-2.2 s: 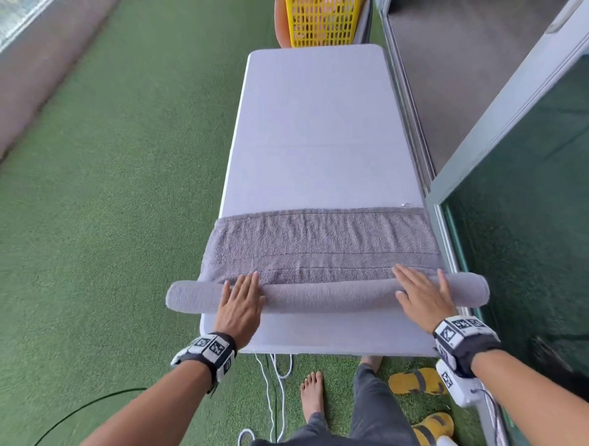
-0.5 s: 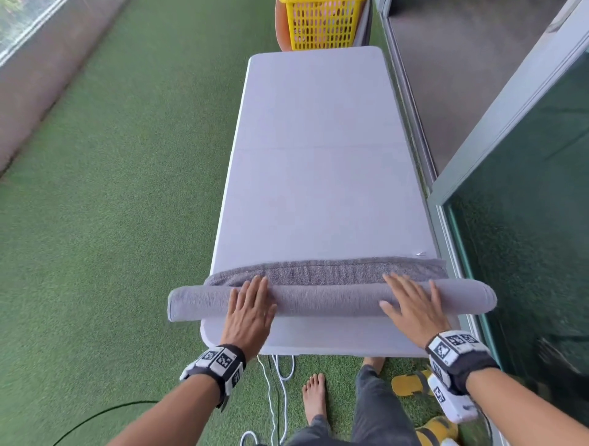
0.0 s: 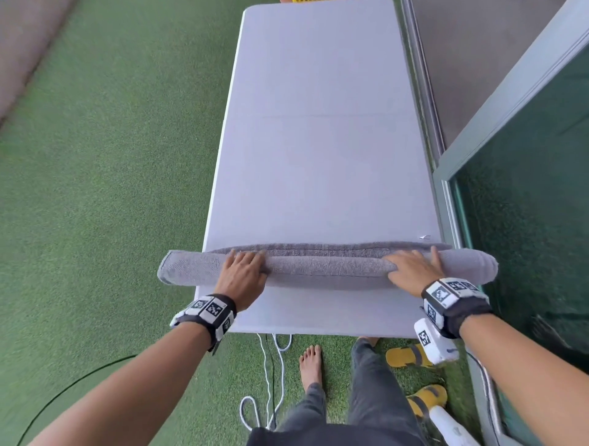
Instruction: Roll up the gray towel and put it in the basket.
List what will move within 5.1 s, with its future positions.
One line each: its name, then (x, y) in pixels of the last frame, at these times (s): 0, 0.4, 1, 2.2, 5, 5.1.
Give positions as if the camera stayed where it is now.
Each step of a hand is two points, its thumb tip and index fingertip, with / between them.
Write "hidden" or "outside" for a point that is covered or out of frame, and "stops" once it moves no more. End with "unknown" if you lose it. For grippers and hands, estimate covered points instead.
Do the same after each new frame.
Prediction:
gray towel: (328, 265) (327, 259) (324, 238) (333, 263) (188, 183) (185, 169)
left hand: (264, 269)/(265, 255) (263, 274)/(265, 257) (257, 251)/(252, 228) (323, 309)/(309, 298) unknown
right hand: (390, 270)/(381, 251) (388, 279)/(380, 249) (375, 246)/(382, 216) (345, 310)/(370, 275) (151, 193)/(183, 159) (150, 175)/(181, 141)

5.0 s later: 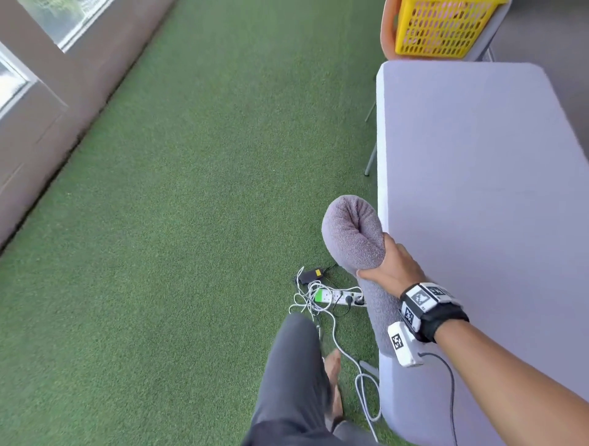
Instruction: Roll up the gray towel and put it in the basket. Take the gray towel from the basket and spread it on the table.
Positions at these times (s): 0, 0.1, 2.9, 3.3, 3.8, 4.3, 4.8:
gray towel: (361, 253) (354, 234) outside outside stops
large gray towel: (490, 33) (490, 33) (490, 33) (490, 33) (476, 40) (491, 2) outside
right hand: (355, 273)/(381, 235) (349, 251)/(376, 214) outside outside outside outside outside

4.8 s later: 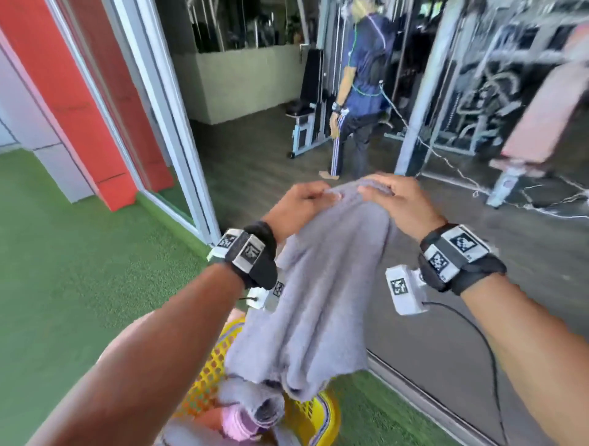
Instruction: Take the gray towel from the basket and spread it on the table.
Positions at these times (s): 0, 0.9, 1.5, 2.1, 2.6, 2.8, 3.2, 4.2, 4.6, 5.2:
large gray towel: (318, 290) (483, 386) outside outside (471, 418) (458, 403) (498, 402) (505, 361) (496, 345) (513, 349)
left hand: (341, 201)/(325, 210) outside outside outside (553, 358)/(547, 360) (541, 320)/(532, 322) (540, 307)/(532, 317) (550, 240)/(550, 247) (542, 231)/(538, 243) (558, 233)/(562, 244)
right hand: (359, 189)/(357, 194) outside outside outside (540, 359)/(536, 375) (530, 347)/(518, 370) (538, 299)/(541, 307) (562, 275)/(538, 284) (551, 260)/(533, 277) (587, 265)/outside

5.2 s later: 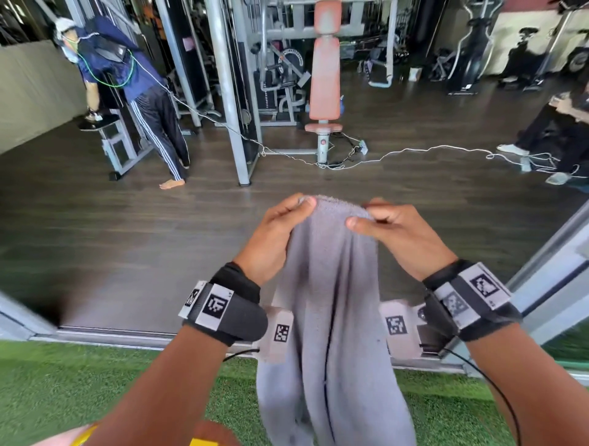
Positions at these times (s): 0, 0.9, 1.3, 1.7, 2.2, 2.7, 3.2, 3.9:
large gray towel: (329, 326) (341, 315) (341, 312) (322, 309) (316, 311) (290, 307) (305, 339) (284, 321)
left hand: (317, 203)/(324, 212) (337, 198)/(353, 206) (330, 192)/(344, 200) (312, 202)/(326, 207) (268, 188)/(276, 192) (266, 197)/(280, 202) (298, 218)/(305, 225) (283, 211)/(290, 232)
right hand: (345, 225)/(379, 242) (333, 177)/(353, 203) (331, 169)/(336, 192) (312, 191)/(343, 210) (304, 247)/(335, 257) (302, 234)/(335, 245) (297, 229)/(301, 232) (292, 221)/(290, 222)

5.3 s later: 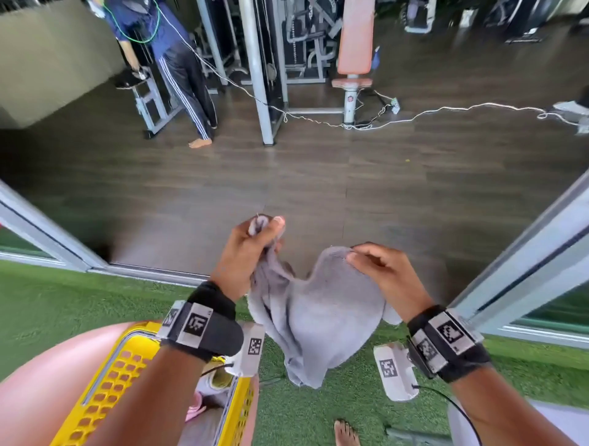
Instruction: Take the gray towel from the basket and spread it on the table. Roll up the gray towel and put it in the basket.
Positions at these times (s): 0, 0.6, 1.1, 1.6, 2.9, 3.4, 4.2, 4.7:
large gray towel: (318, 308) (323, 444) outside outside outside outside outside outside
left hand: (285, 221)/(278, 235) (288, 414)/(270, 428) outside outside outside unknown
right hand: (348, 257)/(345, 258) outside outside/(457, 444) (509, 431)/(500, 428) outside outside unknown

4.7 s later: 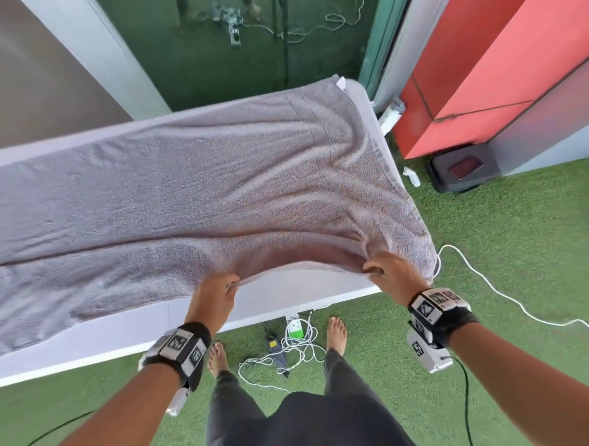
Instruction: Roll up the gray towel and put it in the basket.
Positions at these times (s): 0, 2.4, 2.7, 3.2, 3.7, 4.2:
large gray towel: (202, 202) (37, 246) (37, 246) (37, 246) (37, 246) (57, 215)

